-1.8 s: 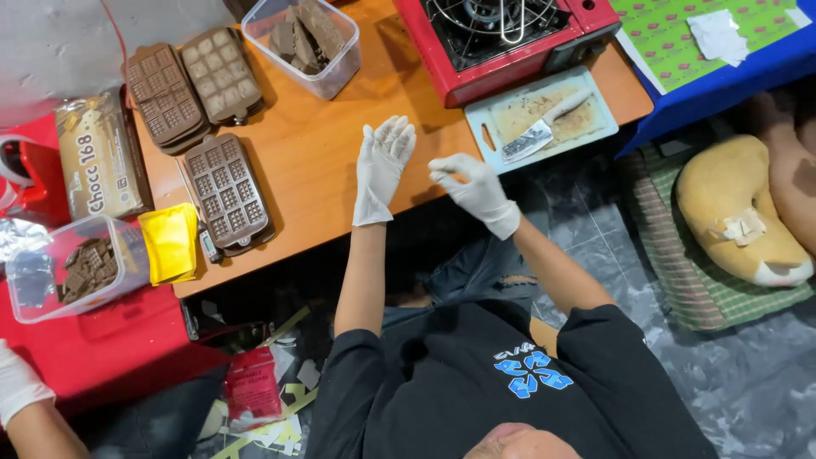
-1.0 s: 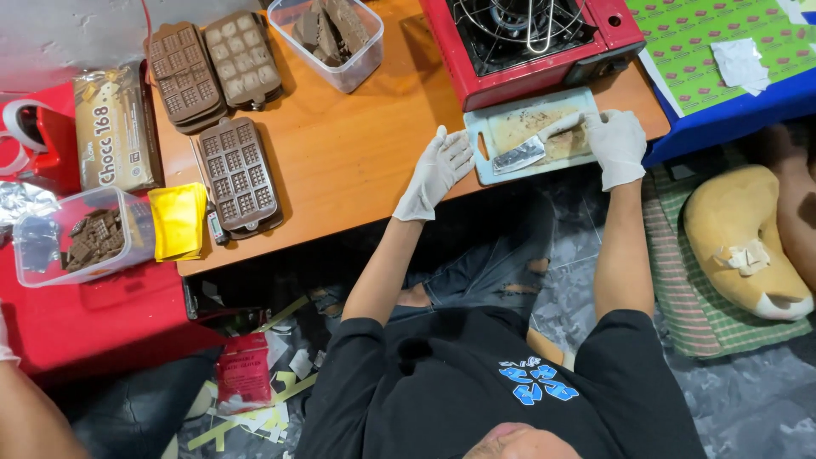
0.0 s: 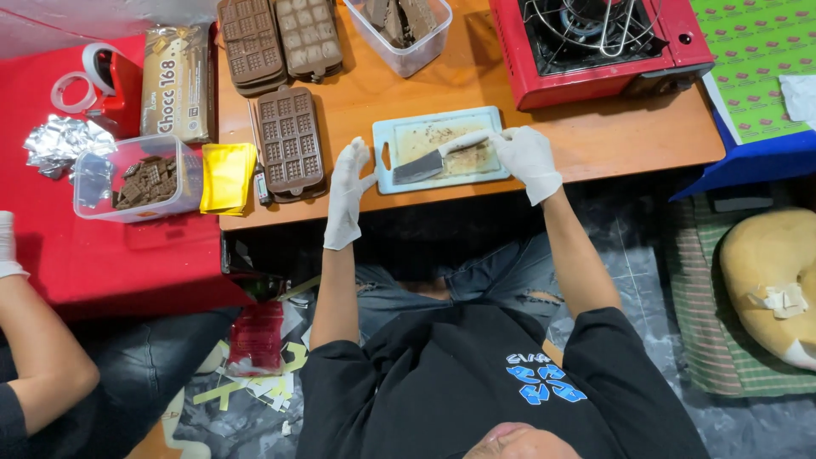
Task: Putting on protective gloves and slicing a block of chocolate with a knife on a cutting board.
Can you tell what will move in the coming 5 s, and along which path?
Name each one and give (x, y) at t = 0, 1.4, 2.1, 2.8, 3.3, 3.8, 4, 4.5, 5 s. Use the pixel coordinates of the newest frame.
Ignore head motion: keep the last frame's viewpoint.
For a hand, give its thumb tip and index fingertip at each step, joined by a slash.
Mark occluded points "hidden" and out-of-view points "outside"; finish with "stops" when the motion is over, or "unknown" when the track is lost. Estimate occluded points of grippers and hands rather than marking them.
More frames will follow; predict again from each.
light blue cutting board: (441, 149) (433, 133) stops
small cleaver knife with white handle: (440, 156) (440, 156) (440, 156) (440, 156) (434, 149) (464, 113) (472, 123) (457, 136) (455, 141)
block of chocolate: hidden outside outside (408, 116) (411, 121) (410, 121) (411, 121) (431, 130) (433, 130)
left hand: (350, 146)/(359, 138) (351, 127)/(358, 120) (351, 128)/(355, 119) (385, 140)/(369, 117) (400, 134)/(387, 107) (418, 145)/(396, 99) (421, 144)/(400, 111) (441, 154)/(422, 127) (438, 152)/(422, 123)
right hand: (487, 133)/(496, 139) (382, 21)/outside (375, 11)/outside (413, 142)/(402, 104) (439, 150)/(437, 125) (475, 125)/(477, 104) (474, 142)/(473, 107) (469, 147)/(462, 117) (469, 155)/(459, 123)

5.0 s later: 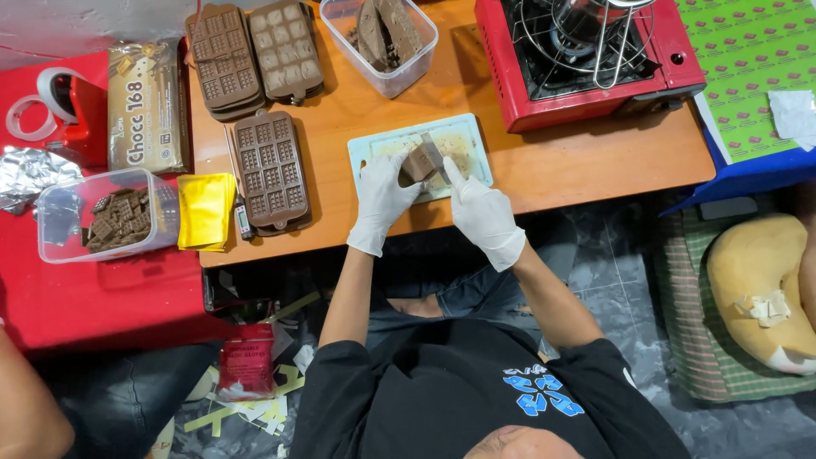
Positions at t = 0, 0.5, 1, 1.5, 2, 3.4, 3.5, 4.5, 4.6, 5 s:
small cleaver knife with white handle: (442, 167) (436, 166) (437, 161) (435, 155) (438, 163) (469, 153) (467, 153) (436, 166) stops
right hand: (458, 191)/(446, 160) (459, 195)/(435, 161) (458, 190)/(436, 158) (452, 177)/(434, 146) (456, 194)/(439, 161) (473, 161)/(467, 136) (470, 164)/(464, 137) (454, 191)/(433, 155) stops

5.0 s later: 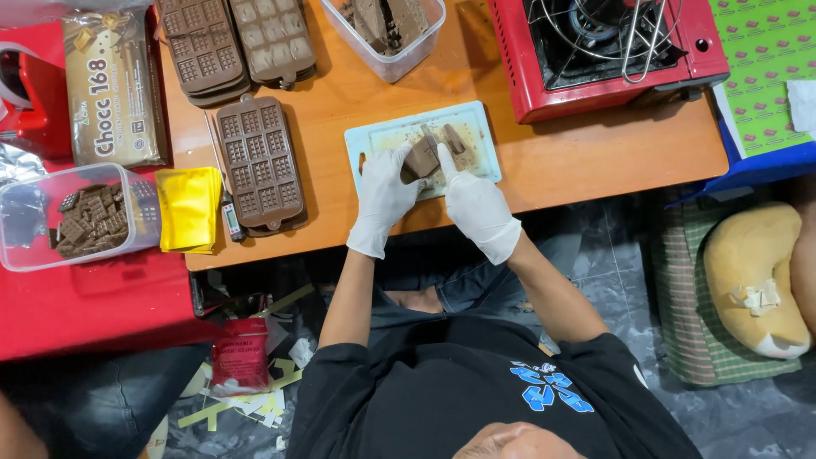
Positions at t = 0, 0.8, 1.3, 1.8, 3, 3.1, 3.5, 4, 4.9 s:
small cleaver knife with white handle: (440, 157) (438, 155) (467, 160) (446, 168) (441, 157) (441, 157) (439, 152) (453, 162) (435, 165)
right hand: (459, 189)/(439, 149) (452, 180)/(437, 140) (471, 161)/(469, 136) (457, 186)/(448, 150) (462, 188)/(441, 155) (465, 186)/(445, 154) (463, 180)/(449, 157) (459, 161)/(452, 134) (451, 190)/(434, 158)

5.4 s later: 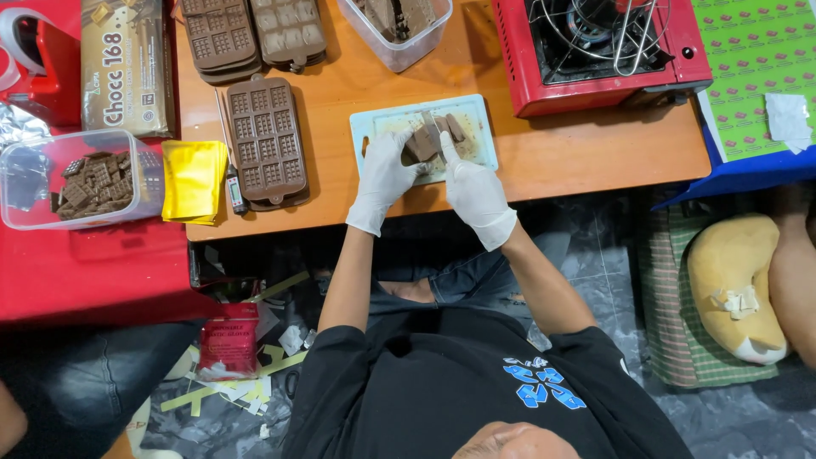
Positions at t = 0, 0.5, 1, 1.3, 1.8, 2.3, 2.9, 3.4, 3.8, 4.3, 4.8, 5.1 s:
small cleaver knife with white handle: (441, 145) (440, 143) (439, 141) (438, 141) (440, 142) (457, 137) (440, 148) (440, 142) (440, 145) (436, 141) (435, 140) (439, 146)
right hand: (452, 170)/(444, 135) (451, 169)/(444, 133) (452, 173)/(443, 133) (451, 175)/(442, 132) (458, 174)/(440, 144) (458, 147)/(458, 119) (449, 169)/(442, 130) (452, 170)/(442, 133) (460, 169)/(449, 150) (452, 168)/(447, 154) (449, 164)/(444, 145) (453, 173)/(450, 158)

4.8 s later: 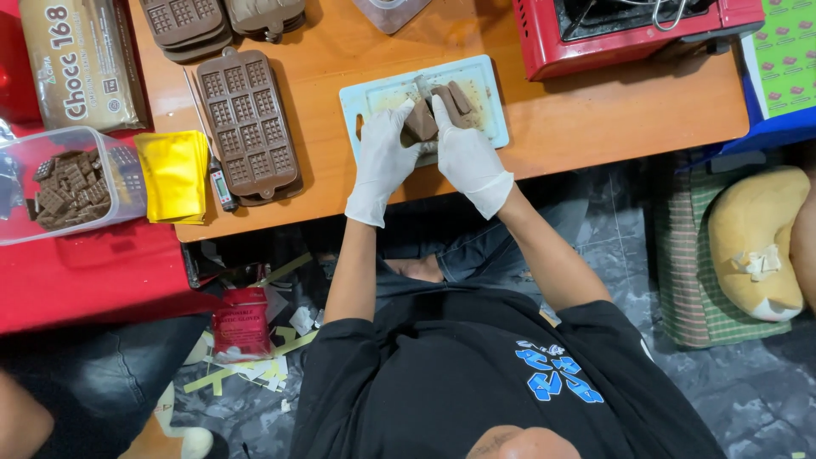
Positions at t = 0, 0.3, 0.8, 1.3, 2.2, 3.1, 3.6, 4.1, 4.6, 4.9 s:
small cleaver knife with white handle: (437, 115) (442, 121) (465, 122) (443, 134) (442, 119) (439, 117) (457, 122) (446, 131) (438, 125) (439, 122)
right hand: (455, 142)/(448, 120) (459, 152)/(455, 134) (469, 131)/(464, 99) (453, 152)/(446, 112) (465, 154)/(454, 137) (458, 144)/(456, 131) (462, 132)/(454, 100) (455, 145)/(448, 103) (450, 152)/(442, 110) (449, 153)/(444, 111)

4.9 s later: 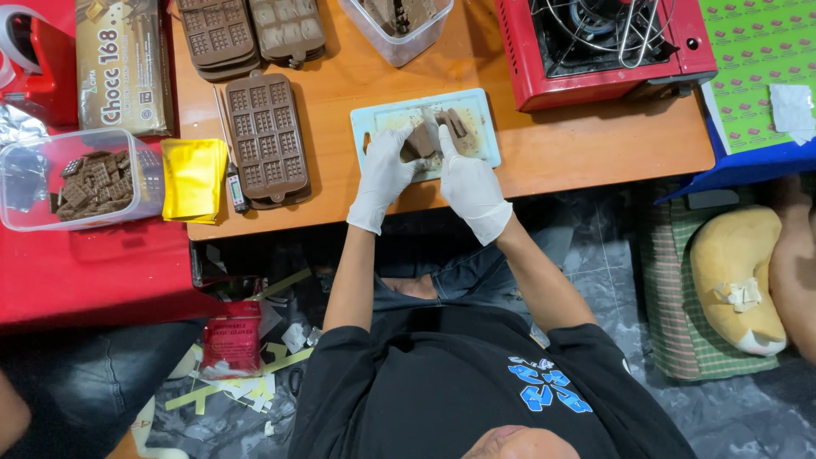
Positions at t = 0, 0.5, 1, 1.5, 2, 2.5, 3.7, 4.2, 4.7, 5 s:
small cleaver knife with white handle: (440, 138) (437, 137) (433, 130) (457, 136) (441, 147) (438, 139) (435, 135) (438, 138) (437, 140) (432, 128)
right hand: (448, 166)/(444, 127) (450, 170)/(440, 126) (449, 165)/(437, 127) (456, 150)/(456, 121) (449, 161)/(446, 125) (449, 169)/(439, 128) (451, 162)/(445, 142) (453, 162)/(447, 147) (451, 177)/(439, 140) (449, 166)/(448, 151)

